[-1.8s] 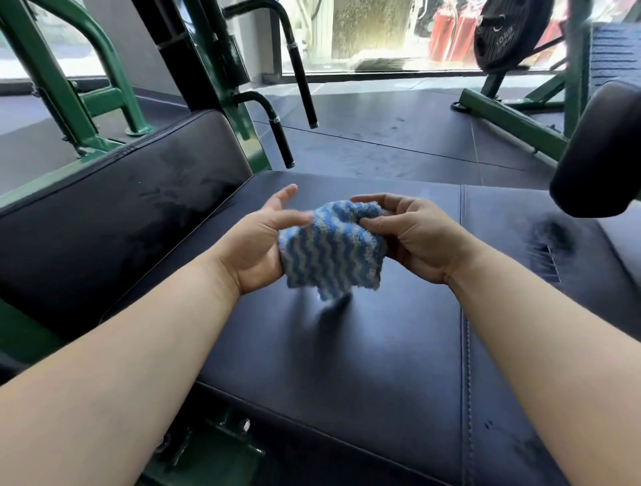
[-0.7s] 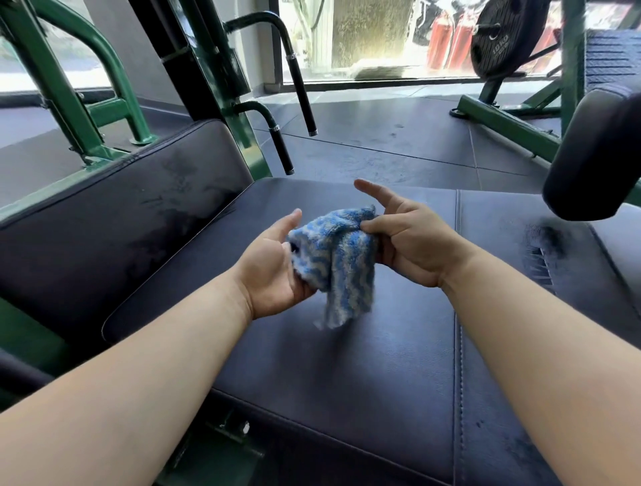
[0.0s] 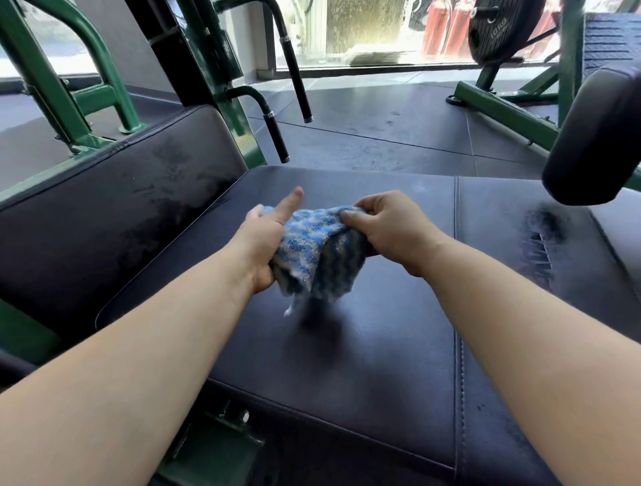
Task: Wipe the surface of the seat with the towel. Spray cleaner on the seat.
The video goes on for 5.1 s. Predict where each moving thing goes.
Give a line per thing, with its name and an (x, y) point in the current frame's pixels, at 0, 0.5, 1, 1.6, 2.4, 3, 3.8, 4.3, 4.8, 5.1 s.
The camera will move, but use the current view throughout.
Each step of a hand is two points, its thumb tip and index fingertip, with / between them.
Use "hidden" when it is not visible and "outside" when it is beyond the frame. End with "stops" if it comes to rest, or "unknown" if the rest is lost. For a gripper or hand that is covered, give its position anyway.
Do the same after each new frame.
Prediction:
blue and white striped towel: (319, 248) (339, 254) outside outside (221, 198) (200, 149) outside outside outside hidden
small clear spray bottle: hidden hidden outside outside (273, 225) (252, 157) outside outside outside hidden
left hand: (318, 203)/(288, 201) (333, 238)/(328, 235) (337, 416)/(354, 428) outside (198, 181)/(206, 176) (180, 147)/(192, 127) outside outside unknown
right hand: (344, 209)/(347, 225) (360, 256)/(357, 237) outside outside (267, 217)/(268, 207) (247, 160)/(239, 152) outside outside outside unknown

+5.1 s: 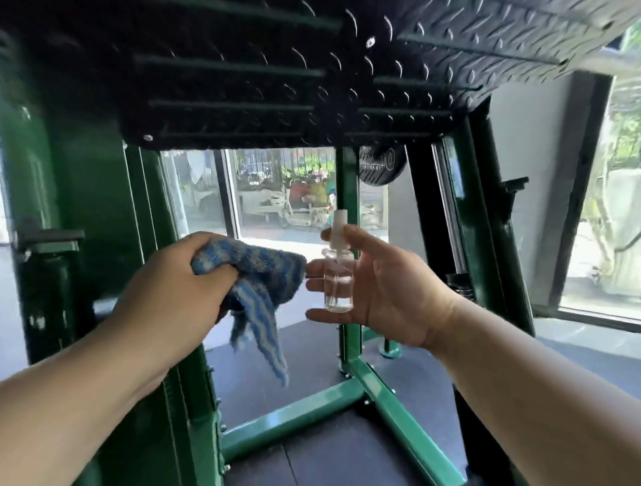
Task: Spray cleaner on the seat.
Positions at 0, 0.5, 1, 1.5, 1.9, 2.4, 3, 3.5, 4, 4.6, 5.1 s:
blue and white striped towel: (253, 286) (191, 280) (178, 213) hidden hidden hidden hidden hidden hidden hidden hidden
small clear spray bottle: (339, 266) (335, 210) (352, 131) hidden hidden hidden hidden hidden hidden hidden outside
left hand: (235, 261)/(253, 253) (181, 250)/(172, 214) (182, 128)/(148, 104) unknown
right hand: (338, 230)/(314, 239) (321, 170)/(307, 169) (330, 74)/(302, 76) unknown

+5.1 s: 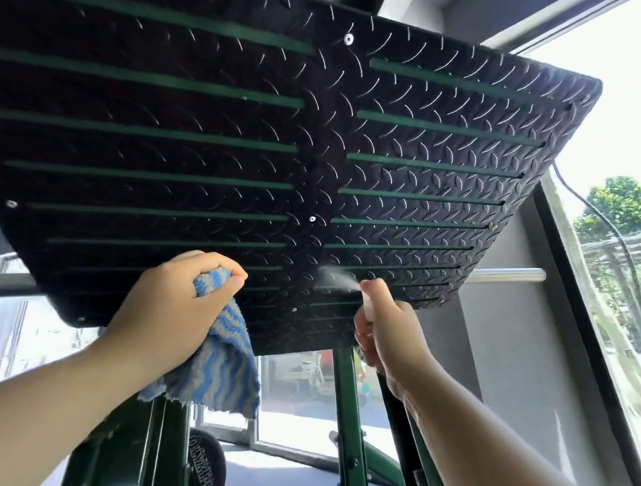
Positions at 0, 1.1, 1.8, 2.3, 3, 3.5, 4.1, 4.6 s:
blue and white striped towel: (220, 353) (22, 384) (173, 418) (277, 407) (320, 319) (267, 271) outside (27, 302)
small clear spray bottle: (369, 313) hidden hidden hidden (487, 220) hidden hidden hidden
left hand: (234, 273)/(245, 279) (42, 291)/(52, 299) (187, 351)/(195, 354) (282, 348)/(287, 353) (322, 246)/(332, 252) (257, 165)/(273, 174) outside outside
right hand: (353, 289)/(357, 333) (126, 313)/(179, 341) (266, 363)/(288, 392) (376, 349)/(396, 381) (495, 194)/(485, 225) (274, 2)/(312, 132) outside outside/(58, 194)

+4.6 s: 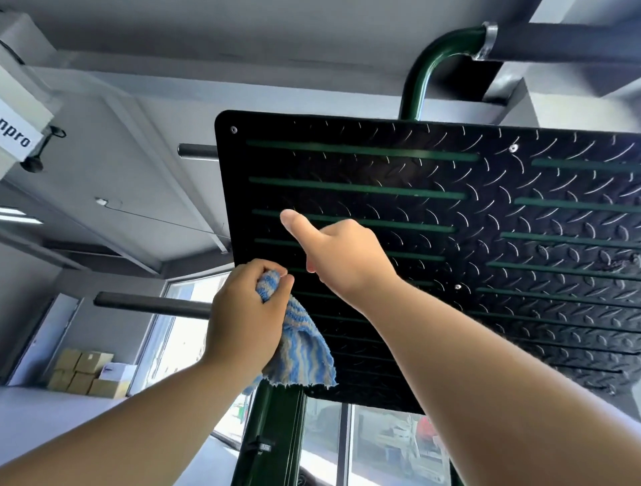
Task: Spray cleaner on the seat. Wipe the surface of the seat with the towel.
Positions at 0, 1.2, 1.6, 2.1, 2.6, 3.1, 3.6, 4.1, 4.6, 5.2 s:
blue and white striped towel: (297, 339) (547, 251) (538, 293) (384, 419) outside outside outside outside outside outside
small clear spray bottle: hidden outside outside (422, 403) outside outside outside outside outside outside
left hand: (290, 273)/(289, 276) (555, 157)/(556, 167) (530, 220)/(543, 218) (370, 390)/(392, 373) outside outside outside outside outside outside
right hand: (288, 214)/(320, 272) outside outside/(622, 163) (401, 357)/(402, 399) outside outside outside outside outside outside

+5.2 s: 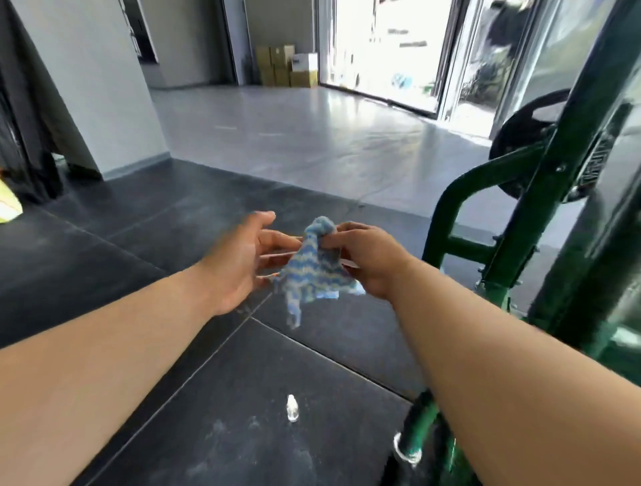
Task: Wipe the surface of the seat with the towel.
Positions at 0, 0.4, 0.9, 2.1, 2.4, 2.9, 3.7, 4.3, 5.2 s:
blue and white striped towel: (314, 271) outside hidden hidden hidden hidden hidden hidden hidden
left hand: (300, 226)/(314, 232) outside unknown
right hand: (325, 243)/(330, 234) outside unknown

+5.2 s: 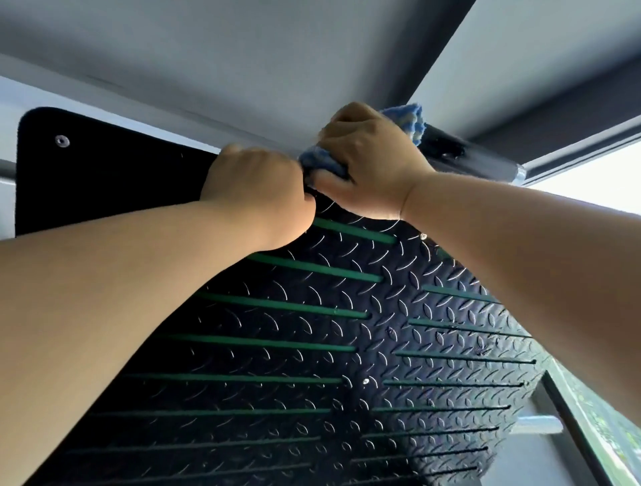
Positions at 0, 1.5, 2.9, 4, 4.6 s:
blue and white striped towel: (361, 140) (461, 166) (470, 153) hidden (476, 146)
left hand: (301, 180)/(288, 186) (374, 142)/(392, 94) (345, 158)/(385, 109) (360, 154)/(397, 99) (349, 154)/(357, 106)
right hand: (315, 165)/(326, 179) (493, 144)/(471, 136) (466, 155)/(450, 130) unknown

